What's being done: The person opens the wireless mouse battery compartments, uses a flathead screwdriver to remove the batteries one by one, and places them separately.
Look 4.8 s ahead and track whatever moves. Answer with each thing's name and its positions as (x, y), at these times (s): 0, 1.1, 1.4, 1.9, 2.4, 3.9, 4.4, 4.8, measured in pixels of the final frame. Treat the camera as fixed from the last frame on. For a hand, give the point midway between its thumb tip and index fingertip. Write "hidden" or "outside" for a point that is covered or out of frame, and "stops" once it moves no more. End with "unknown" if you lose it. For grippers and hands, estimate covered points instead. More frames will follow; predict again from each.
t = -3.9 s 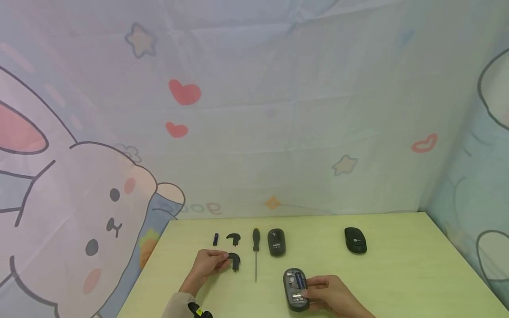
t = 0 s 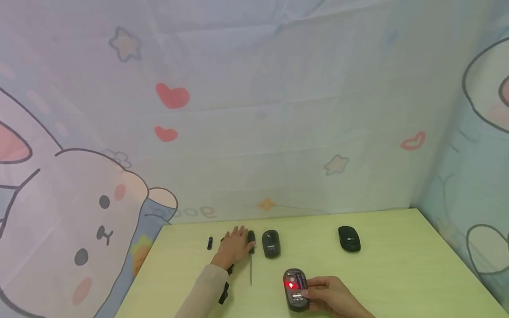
black and yellow flathead screwdriver: (251, 251) (251, 251) (253, 250) (255, 241) (250, 234) (262, 230) (269, 232) (278, 235)
left hand: (250, 230) (252, 233) (253, 237) (252, 236) (249, 230) (258, 208) (271, 212) (277, 215)

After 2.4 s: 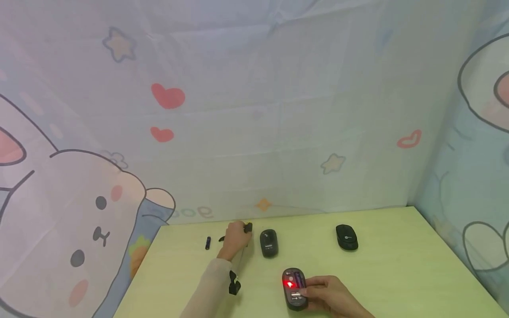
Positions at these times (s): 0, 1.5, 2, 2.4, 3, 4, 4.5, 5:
black and yellow flathead screwdriver: (247, 233) (259, 230) (266, 232) (275, 235) (288, 244) (292, 254) stops
left hand: (247, 229) (255, 208) (268, 212) (274, 215) (286, 225) (293, 240) (297, 237) (292, 244)

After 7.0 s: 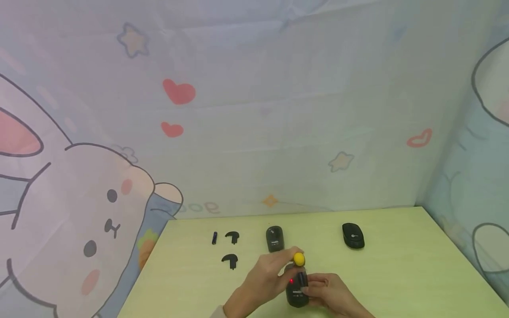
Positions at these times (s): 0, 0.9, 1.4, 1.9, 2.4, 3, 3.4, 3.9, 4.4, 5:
black and yellow flathead screwdriver: (301, 267) (288, 242) (281, 235) (277, 236) (277, 238) (281, 244) (264, 233) (254, 237) (253, 246) (254, 256)
blue battery: (302, 279) (301, 278) (299, 282) (298, 287) (298, 288) (300, 284) (303, 279) stops
left hand: (300, 255) (286, 225) (278, 216) (272, 214) (272, 216) (275, 221) (259, 211) (251, 216) (250, 224) (252, 235)

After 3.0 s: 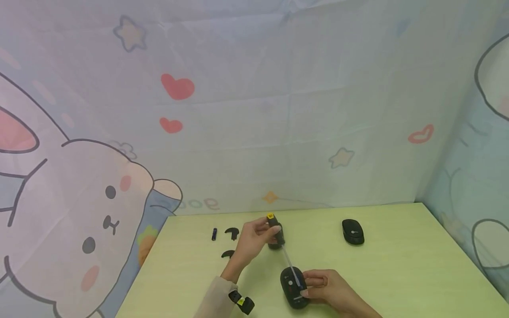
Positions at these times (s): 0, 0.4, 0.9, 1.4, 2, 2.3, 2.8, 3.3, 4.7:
black and yellow flathead screwdriver: (281, 241) (264, 230) (254, 234) (253, 243) (254, 253) stops
dark gray wireless mouse: (295, 287) (298, 283) (300, 282) (299, 284) (300, 281) (299, 281) (300, 280) stops
blue battery: (300, 280) (303, 276) (304, 274) (303, 276) (305, 273) (304, 273) (304, 272) stops
left hand: (275, 218) (259, 208) (250, 213) (250, 221) (252, 231) (253, 233) (255, 233) (255, 234) (289, 248)
right hand: (296, 277) (300, 274) (301, 273) (301, 273) (301, 271) (301, 271) (301, 269) (302, 269) (302, 265)

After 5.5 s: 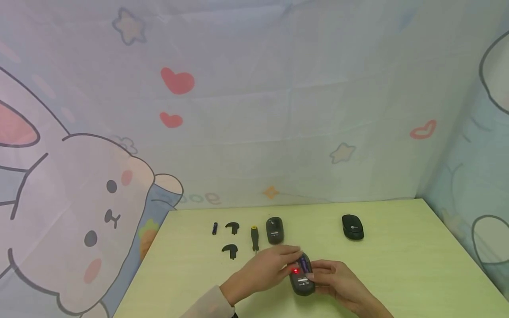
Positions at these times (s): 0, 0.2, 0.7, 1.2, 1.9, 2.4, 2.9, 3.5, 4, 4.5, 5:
dark gray wireless mouse: (302, 274) (302, 275) (301, 277) (300, 281) (301, 283) (301, 283) (301, 283) (299, 284) stops
blue battery: (305, 265) (305, 266) (304, 268) (304, 273) (305, 275) (306, 274) (305, 273) (303, 272) (295, 263) (269, 248) (249, 241)
left hand: (294, 254) (295, 255) (295, 257) (297, 261) (299, 260) (300, 262) (303, 265) (302, 265) (292, 252) (267, 237) (248, 230)
right hand: (302, 261) (301, 261) (300, 264) (300, 269) stops

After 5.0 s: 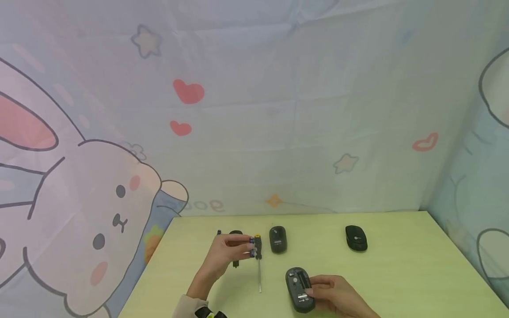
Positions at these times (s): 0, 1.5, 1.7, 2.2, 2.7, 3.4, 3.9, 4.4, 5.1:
dark gray wireless mouse: (300, 290) (301, 292) (300, 292) (301, 292) (301, 291) (302, 292) (303, 291) (303, 290) (308, 283)
blue battery: (252, 247) (211, 256) (211, 256) (213, 257) (214, 255) (216, 256) (220, 256) stops
left hand: (251, 236) (212, 245) (212, 245) (214, 247) (215, 246) (216, 247) (213, 244) (239, 248) (294, 268)

